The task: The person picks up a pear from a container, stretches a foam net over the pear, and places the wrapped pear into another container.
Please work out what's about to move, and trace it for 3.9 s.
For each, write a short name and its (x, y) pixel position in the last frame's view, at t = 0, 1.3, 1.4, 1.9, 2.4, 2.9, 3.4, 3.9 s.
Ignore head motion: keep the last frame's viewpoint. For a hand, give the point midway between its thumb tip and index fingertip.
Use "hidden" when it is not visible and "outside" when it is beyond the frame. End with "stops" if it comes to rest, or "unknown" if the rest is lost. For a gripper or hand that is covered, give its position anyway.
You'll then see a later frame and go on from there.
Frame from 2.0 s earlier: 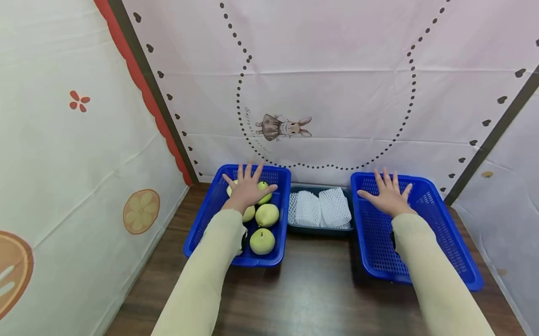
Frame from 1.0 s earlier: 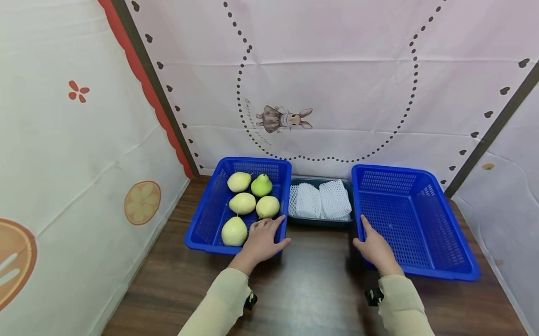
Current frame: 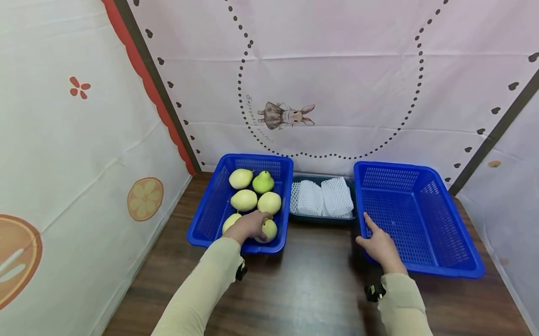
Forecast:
pale yellow pear: (265, 231) (271, 210) (272, 209) (286, 206) (305, 210) (317, 215) (322, 219) (320, 229)
left hand: (260, 228) (263, 204) (264, 203) (277, 203) (295, 205) (306, 211) (312, 215) (311, 225)

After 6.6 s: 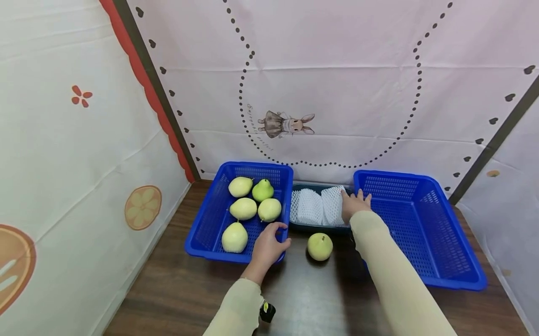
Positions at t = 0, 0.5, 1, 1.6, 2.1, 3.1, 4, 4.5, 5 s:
pale yellow pear: (319, 246) (319, 246) (319, 246) (319, 246) (319, 246) (320, 246) (340, 218) (337, 226) (332, 221)
white foam net sleeve: (334, 204) (340, 186) (316, 219) (317, 226) (309, 226) (293, 216) (301, 221) (304, 227) (304, 228)
left hand: (278, 232) (278, 231) (282, 223) (290, 234) (290, 221) (280, 219) (285, 222) (287, 224) (288, 226)
right hand: (333, 203) (342, 185) (320, 210) (324, 217) (311, 214) (308, 244) (333, 212) (331, 217) (324, 212)

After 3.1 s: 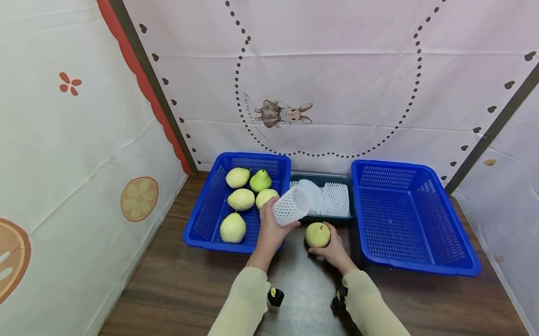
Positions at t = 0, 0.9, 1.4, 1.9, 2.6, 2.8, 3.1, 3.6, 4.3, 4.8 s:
pale yellow pear: (318, 235) (338, 207) (335, 215) (330, 211) (314, 218) (315, 218) (320, 209) (303, 214) stops
white foam net sleeve: (291, 206) (299, 211) (302, 216) (302, 218) (300, 220) (303, 217) (303, 199) (295, 200) (302, 206) (303, 209)
left hand: (278, 210) (283, 212) (285, 215) (286, 216) (287, 216) (282, 212) (271, 206) (287, 204) (291, 213) (291, 215)
right hand: (306, 234) (331, 202) (329, 207) (323, 202) (308, 214) (312, 212) (319, 204) (305, 211) stops

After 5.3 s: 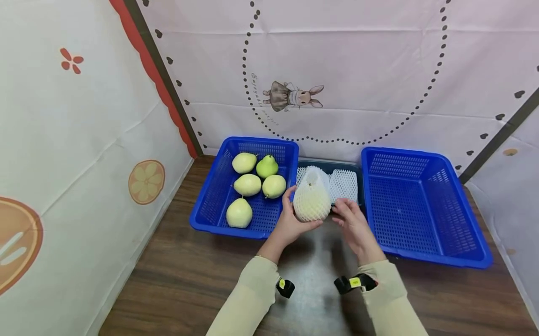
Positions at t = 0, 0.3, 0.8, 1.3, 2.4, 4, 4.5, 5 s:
pale yellow pear: (312, 203) (320, 206) (323, 205) (396, 151) (382, 175) stops
white foam net sleeve: (312, 196) (320, 199) (324, 199) (403, 148) (384, 173) stops
left hand: (296, 203) (301, 209) (304, 207) (278, 201) (278, 211) (241, 186) (232, 202) (231, 206)
right hand: (322, 200) (313, 201) (312, 202) (386, 149) (372, 175) (355, 201) unknown

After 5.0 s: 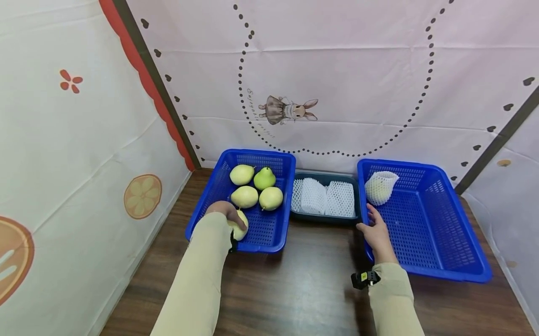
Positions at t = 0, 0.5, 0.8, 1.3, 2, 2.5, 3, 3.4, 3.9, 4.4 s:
pale yellow pear: (236, 225) (242, 209) (250, 204) (265, 201) (292, 204) (312, 210) (320, 216) (320, 231) (321, 239) (321, 238)
left hand: (227, 219) (234, 201) (242, 199) (256, 197) (283, 200) (302, 206) (310, 214) (310, 228) (310, 236) (310, 237)

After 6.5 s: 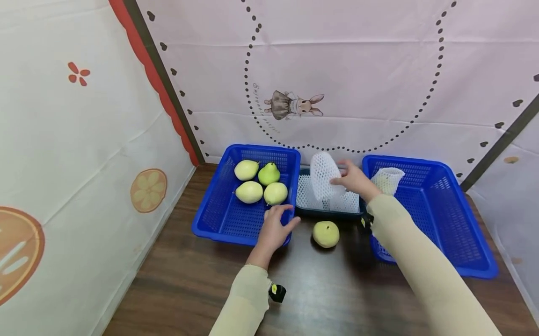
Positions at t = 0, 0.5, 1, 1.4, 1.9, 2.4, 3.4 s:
pale yellow pear: (326, 234) (326, 234) (326, 234) (326, 234) (326, 233) (325, 231) (306, 222)
white foam net sleeve: (325, 176) (319, 206) (298, 199) (269, 200) (266, 201) (267, 201) (280, 202)
left hand: (284, 211) (287, 212) (284, 193) (259, 193) (253, 193) (256, 193) (273, 198)
right hand: (321, 173) (323, 199) (309, 194) (314, 214) (314, 231) (313, 227) (301, 219)

